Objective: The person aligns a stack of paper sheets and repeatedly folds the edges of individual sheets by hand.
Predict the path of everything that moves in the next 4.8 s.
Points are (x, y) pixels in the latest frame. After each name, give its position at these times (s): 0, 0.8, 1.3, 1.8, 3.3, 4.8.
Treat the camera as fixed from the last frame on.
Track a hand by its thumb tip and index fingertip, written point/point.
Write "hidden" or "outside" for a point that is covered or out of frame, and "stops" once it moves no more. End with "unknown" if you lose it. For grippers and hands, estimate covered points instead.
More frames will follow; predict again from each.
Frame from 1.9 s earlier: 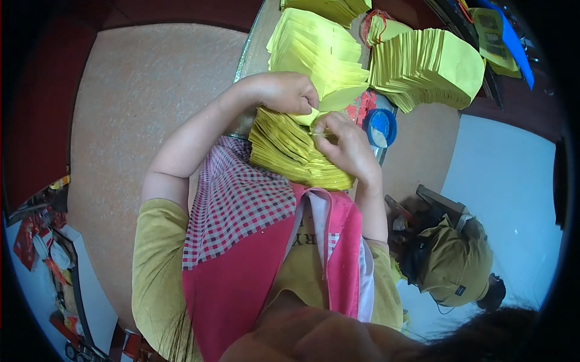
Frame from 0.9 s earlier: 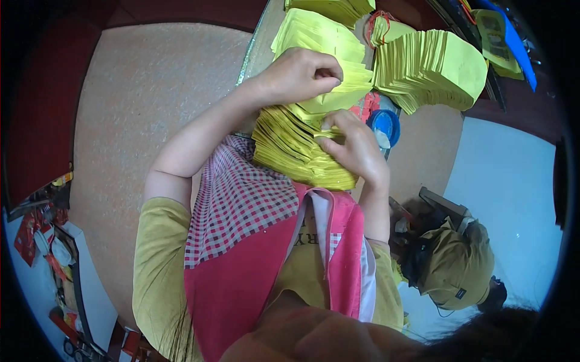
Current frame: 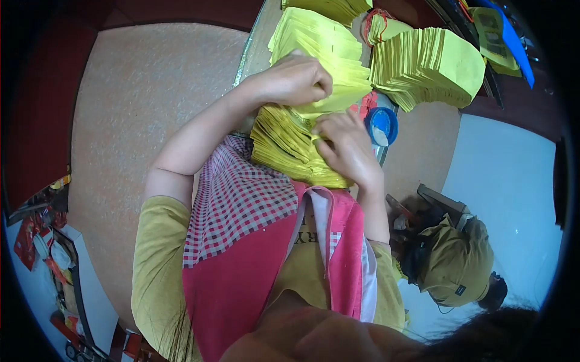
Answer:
yellow paper sheet: hidden hidden (312, 115) (330, 108) hidden hidden
left hand: (321, 95)/(323, 91) (315, 116)/(315, 115) (317, 102)/(320, 99) (313, 119)/(314, 116) (312, 110)/(316, 104) (321, 99)/(321, 97)
right hand: (323, 140)/(322, 132) (330, 115)/(337, 111) (324, 128)/(331, 116) (328, 118)/(335, 112) (324, 130)/(330, 126) (326, 138)/(328, 128)

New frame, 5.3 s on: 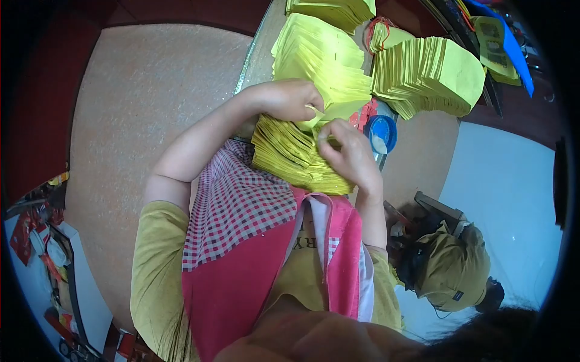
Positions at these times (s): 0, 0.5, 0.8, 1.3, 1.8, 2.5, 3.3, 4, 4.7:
yellow paper sheet: hidden hidden (314, 126) (325, 121) hidden hidden hidden hidden hidden
yellow paper sheet: hidden hidden hidden hidden (311, 117) (332, 114) hidden hidden hidden
yellow paper sheet: hidden hidden hidden hidden hidden hidden hidden (326, 118) (331, 108)
left hand: (312, 115)/(316, 111) (326, 107)/(326, 103) (313, 119)/(319, 115) (315, 133)/(314, 128) (335, 101)/(337, 98) (320, 123)/(320, 122) (314, 127)/(313, 124) (315, 130)/(320, 126) (335, 93)/(335, 88)
right hand: (325, 137)/(329, 133) (327, 146)/(328, 134) (325, 139)/(332, 130) (328, 127)/(334, 122) (324, 140)/(331, 128) (338, 136)/(343, 130) (331, 131)/(338, 127) (332, 134)/(337, 127) (322, 151)/(326, 140)

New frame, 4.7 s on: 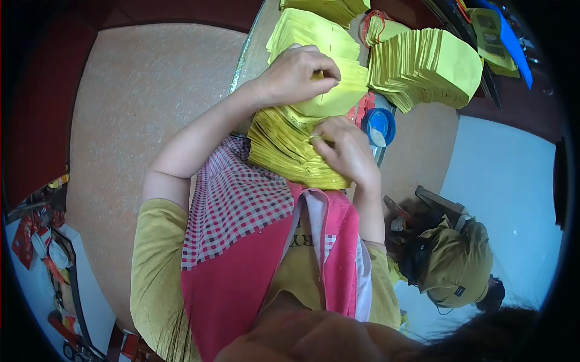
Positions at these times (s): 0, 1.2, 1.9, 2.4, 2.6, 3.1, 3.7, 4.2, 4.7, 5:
yellow paper sheet: hidden (307, 116) (327, 111) hidden hidden hidden hidden hidden hidden hidden
yellow paper sheet: hidden hidden hidden (317, 116) (324, 109) (327, 110) hidden hidden hidden hidden
left hand: (330, 85)/(330, 80) (319, 99)/(319, 97) (314, 117)/(314, 116) (309, 118)/(315, 114) (308, 115)/(309, 113) (318, 109)/(317, 106) (309, 120)/(312, 113) (329, 93)/(330, 89) (306, 119)/(311, 114) (312, 124)/(313, 121)
right hand: (318, 145)/(322, 134) (318, 138)/(330, 124) (338, 126)/(343, 119) (326, 126)/(330, 119) (323, 136)/(329, 132) (333, 133)/(336, 127) (323, 138)/(327, 134) (322, 143)/(322, 132) (320, 138)/(324, 132) (328, 123)/(334, 119)

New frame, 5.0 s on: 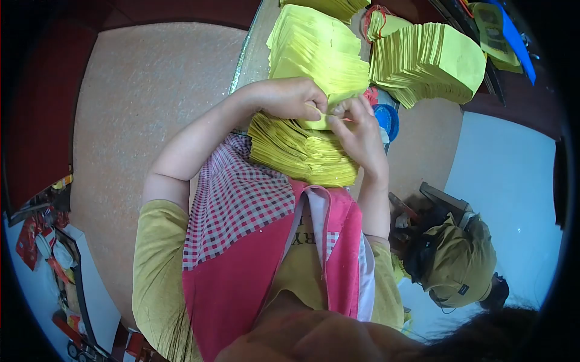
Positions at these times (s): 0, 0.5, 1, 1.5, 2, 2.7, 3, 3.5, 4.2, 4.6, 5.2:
yellow paper sheet: hidden (309, 116) (328, 111) hidden hidden hidden hidden hidden hidden hidden hidden
yellow paper sheet: hidden hidden hidden (309, 114) (321, 118) hidden hidden hidden hidden hidden hidden
left hand: (313, 120)/(314, 117) (313, 109)/(317, 105) (316, 124)/(312, 121) (316, 107)/(318, 105) (309, 126)/(311, 123) (309, 122)/(314, 115) (308, 116)/(314, 110) (309, 114)/(313, 106) (328, 91)/(328, 87) (306, 121)/(311, 112) (307, 116)/(319, 103)
right hand: (330, 120)/(336, 115) (323, 136)/(328, 124) (330, 121)/(337, 116) (320, 135)/(329, 123) (329, 123)/(336, 118) (324, 126)/(328, 119) (322, 131)/(326, 124) (320, 133)/(326, 128) (324, 136)/(328, 128) (326, 134)/(328, 126) (325, 139)/(325, 130)

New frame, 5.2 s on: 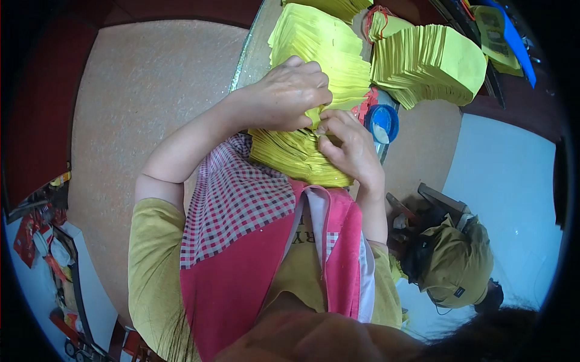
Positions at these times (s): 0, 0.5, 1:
yellow paper sheet: (315, 115) (324, 108) (328, 104)
left hand: (308, 115)/(319, 102) (307, 112)/(309, 111) (322, 102)/(323, 98)

